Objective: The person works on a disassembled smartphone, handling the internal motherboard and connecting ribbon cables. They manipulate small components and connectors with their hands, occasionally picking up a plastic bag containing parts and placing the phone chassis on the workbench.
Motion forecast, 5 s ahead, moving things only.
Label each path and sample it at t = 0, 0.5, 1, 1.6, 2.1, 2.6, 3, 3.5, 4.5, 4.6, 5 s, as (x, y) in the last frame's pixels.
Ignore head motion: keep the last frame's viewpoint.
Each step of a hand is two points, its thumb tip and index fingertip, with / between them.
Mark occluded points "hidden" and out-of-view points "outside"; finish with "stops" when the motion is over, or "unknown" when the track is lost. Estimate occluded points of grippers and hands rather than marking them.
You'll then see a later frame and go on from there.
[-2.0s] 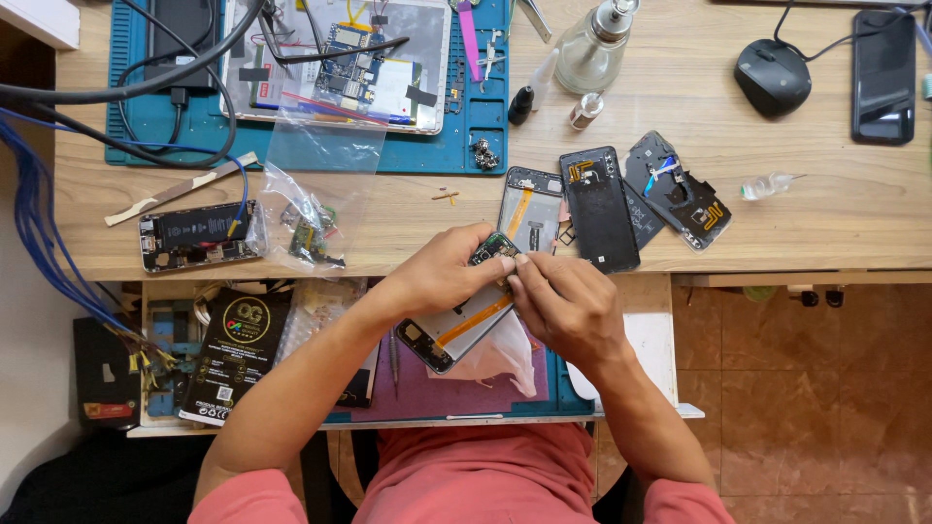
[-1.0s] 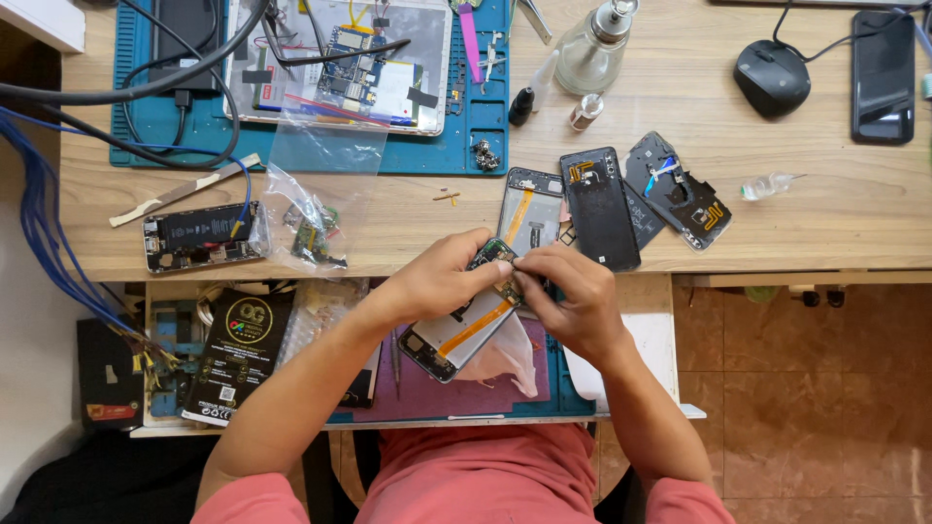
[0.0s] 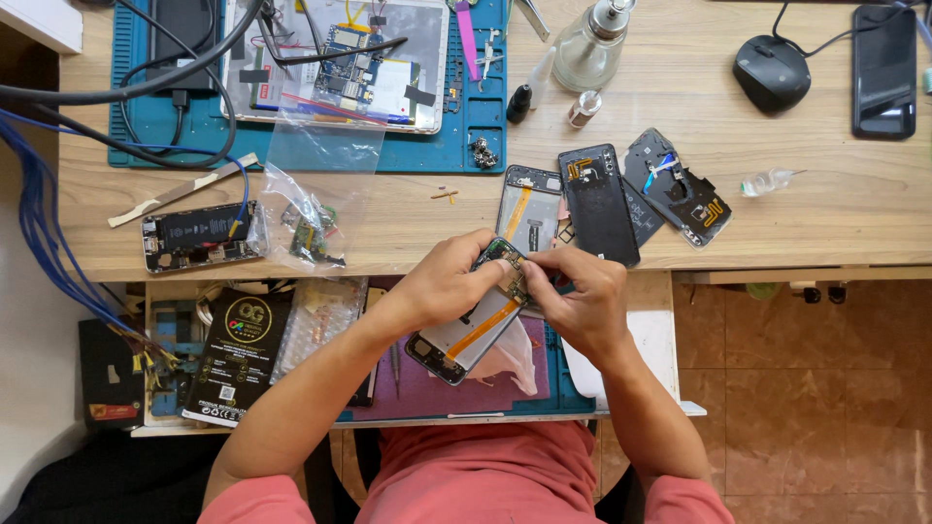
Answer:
open phone chassis with green motherboard and orange ribbon: (469, 314) (474, 316) (473, 318) (481, 320) (484, 321) (488, 321) (491, 321) (495, 319) (521, 307) stops
left hand: (511, 259)/(499, 267) (512, 268)/(505, 270) (520, 273)/(511, 273) (520, 271)/(506, 272) (518, 270)/(506, 276) (523, 270)/(508, 274) (523, 273)/(509, 277) (522, 267)/(510, 273) (531, 258)/(527, 264) stops
right hand: (524, 262)/(524, 257) (527, 263)/(528, 265) (527, 267)/(526, 267) (527, 268)/(521, 249) (527, 264)/(522, 251) (530, 266)/(526, 253) (533, 264)/(530, 249) (537, 265)/(526, 248) (543, 257)/(538, 232) stops

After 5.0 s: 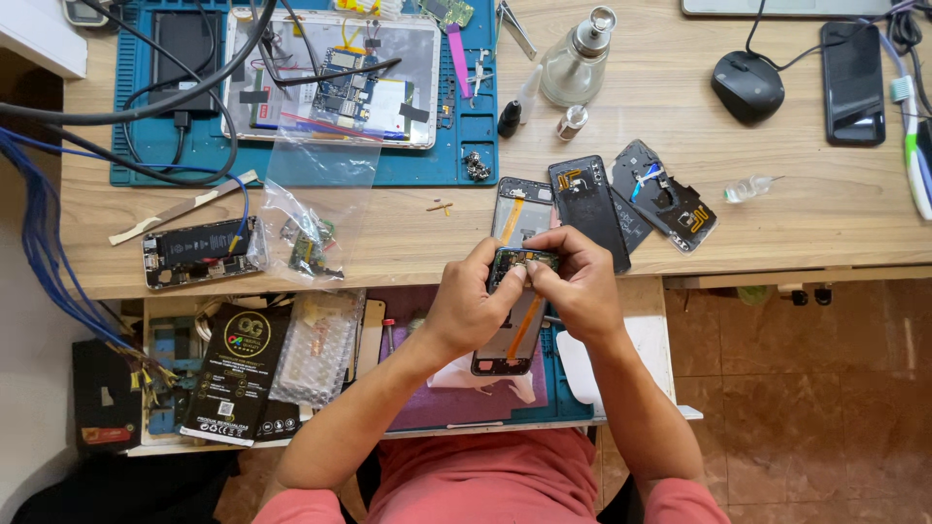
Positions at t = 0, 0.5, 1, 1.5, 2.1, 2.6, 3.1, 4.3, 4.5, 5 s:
open phone chassis with green motherboard and orange ribbon: (513, 311) (509, 314) (518, 307) (532, 318) stops
left hand: (522, 267)/(520, 272) (522, 265)/(519, 271) (516, 259)/(520, 261) (514, 255)/(522, 236) (510, 256)/(517, 242) stops
right hand: (532, 265)/(527, 243) (529, 266)/(525, 245) (537, 263)/(535, 225) (534, 274)/(523, 236) (531, 280)/(522, 238) stops

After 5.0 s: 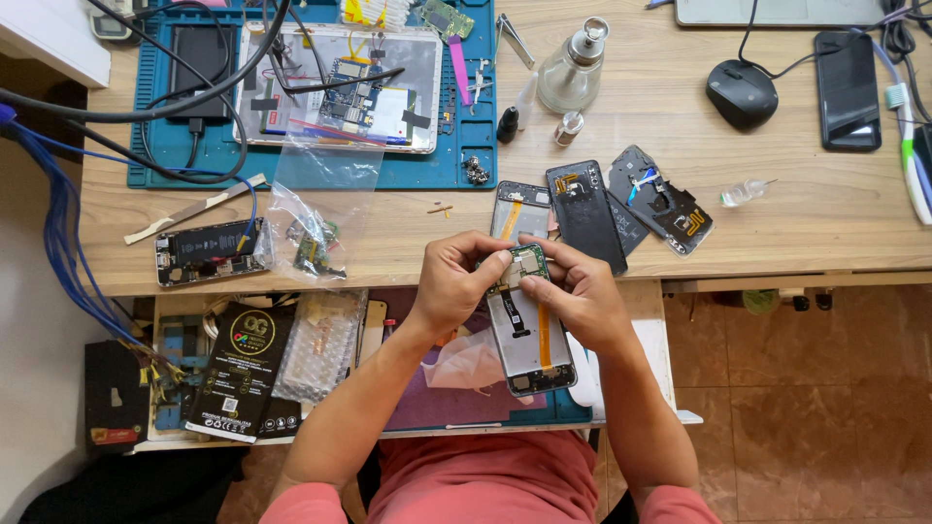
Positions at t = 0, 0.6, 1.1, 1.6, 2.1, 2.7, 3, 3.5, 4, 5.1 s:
open phone chassis with green motherboard and orange ribbon: (526, 319) (530, 319) (526, 319) (521, 295) stops
right hand: (525, 283)/(519, 238) (529, 281)/(522, 239) (527, 283)/(522, 238) (536, 261)/(548, 214) (532, 259)/(524, 244) (538, 254)/(523, 239) (544, 253)/(527, 241) stops

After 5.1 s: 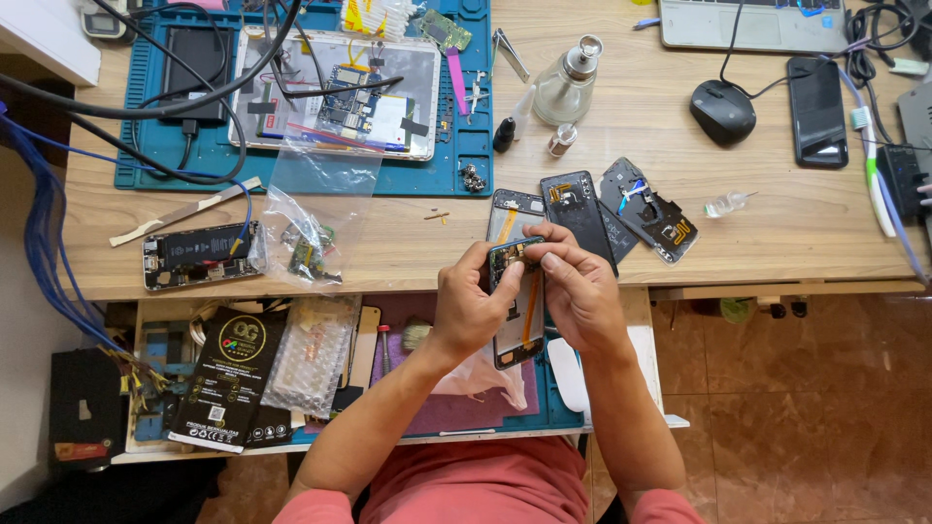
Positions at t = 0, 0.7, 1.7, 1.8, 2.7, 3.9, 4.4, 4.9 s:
open phone chassis with green motherboard and orange ribbon: (517, 303) (513, 320) (515, 324) (515, 325) (508, 333) (417, 322) (412, 336) (408, 332)
left hand: (514, 266)/(514, 262) (529, 270)/(530, 266) (519, 278)/(517, 230) (519, 276)/(528, 264) (516, 272)/(523, 268) (403, 276)/(410, 260) (406, 285)/(410, 268) (399, 280)/(401, 263)
right hand: (546, 259)/(528, 249) (529, 271)/(531, 251) (566, 254)/(553, 259) (564, 255)/(550, 258) (542, 268)/(534, 266) (637, 201)/(644, 200) (431, 221)/(404, 202) (350, 150)/(337, 122)

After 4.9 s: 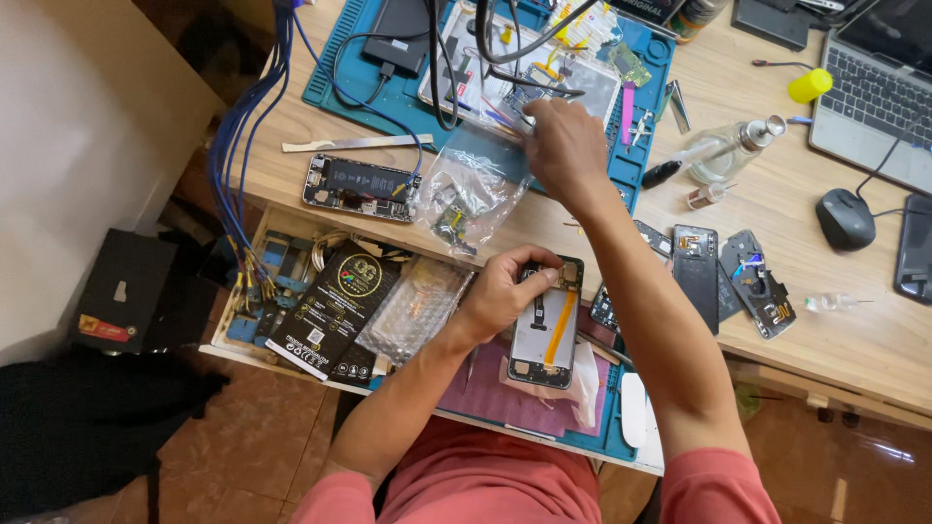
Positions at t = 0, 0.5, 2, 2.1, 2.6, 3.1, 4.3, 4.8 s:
open phone chassis with green motherboard and orange ribbon: (546, 322) (550, 318) (535, 259) (533, 258) (534, 248) (554, 249) stops
large clear zip bag with circuit parts: (478, 178) (518, 169) (658, 134) (691, 143) (807, 244) (781, 274) (659, 316) (646, 309)
left hand: (555, 272)/(561, 257) (558, 273)/(566, 261) (534, 250)/(485, 201) (532, 245)/(502, 206) (528, 228)/(482, 196) (614, 278)/(559, 216) (618, 287)/(624, 271) (610, 286)/(615, 274)
right hand: (527, 139)/(527, 110) (592, 142)/(583, 135) (746, 136)/(759, 143) (785, 149)/(803, 161) outside (896, 298)/(905, 276) (672, 337)/(672, 331) (654, 314)/(662, 331)

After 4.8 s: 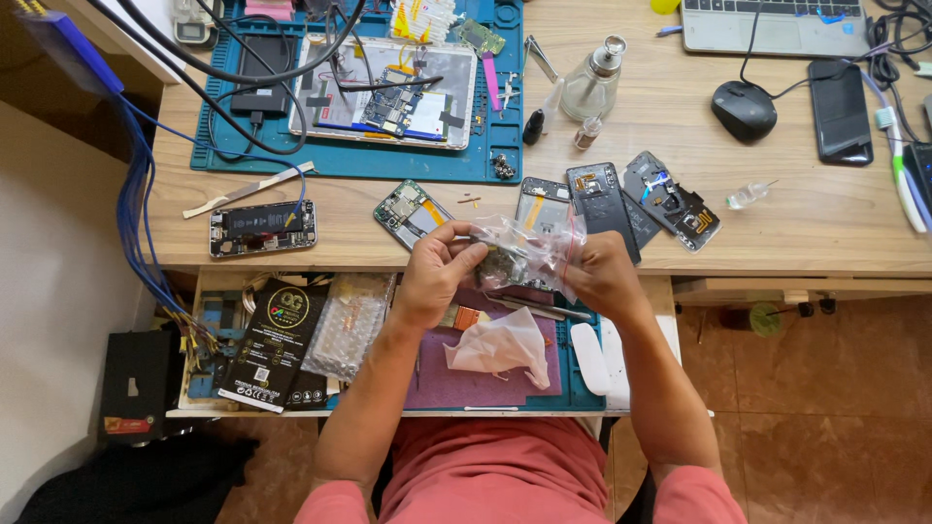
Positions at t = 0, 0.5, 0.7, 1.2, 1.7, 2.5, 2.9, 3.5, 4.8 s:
large clear zip bag with circuit parts: (524, 256) (526, 260) (523, 259) (529, 253) (522, 250) (365, 153) (369, 155) stops
small clear pouch with dark parts: hidden hidden hidden (562, 249) (560, 237) (566, 218) (552, 224) (517, 252) (527, 248)
left hand: (483, 246)/(487, 233) (495, 253)/(501, 240) (493, 255)/(499, 241) (473, 248)/(475, 236) (460, 243)/(462, 231) (325, 193)/(321, 188) (336, 203)/(284, 188) (516, 248)/(513, 243) (522, 241)/(528, 233)
right hand: (536, 259)/(554, 273) (518, 260)/(528, 267) (521, 264)/(533, 274) (545, 254)/(555, 252) (561, 240)/(560, 225) (594, 212)/(591, 210) (573, 225)/(573, 228) (535, 250)/(534, 255) (528, 252)/(533, 236)

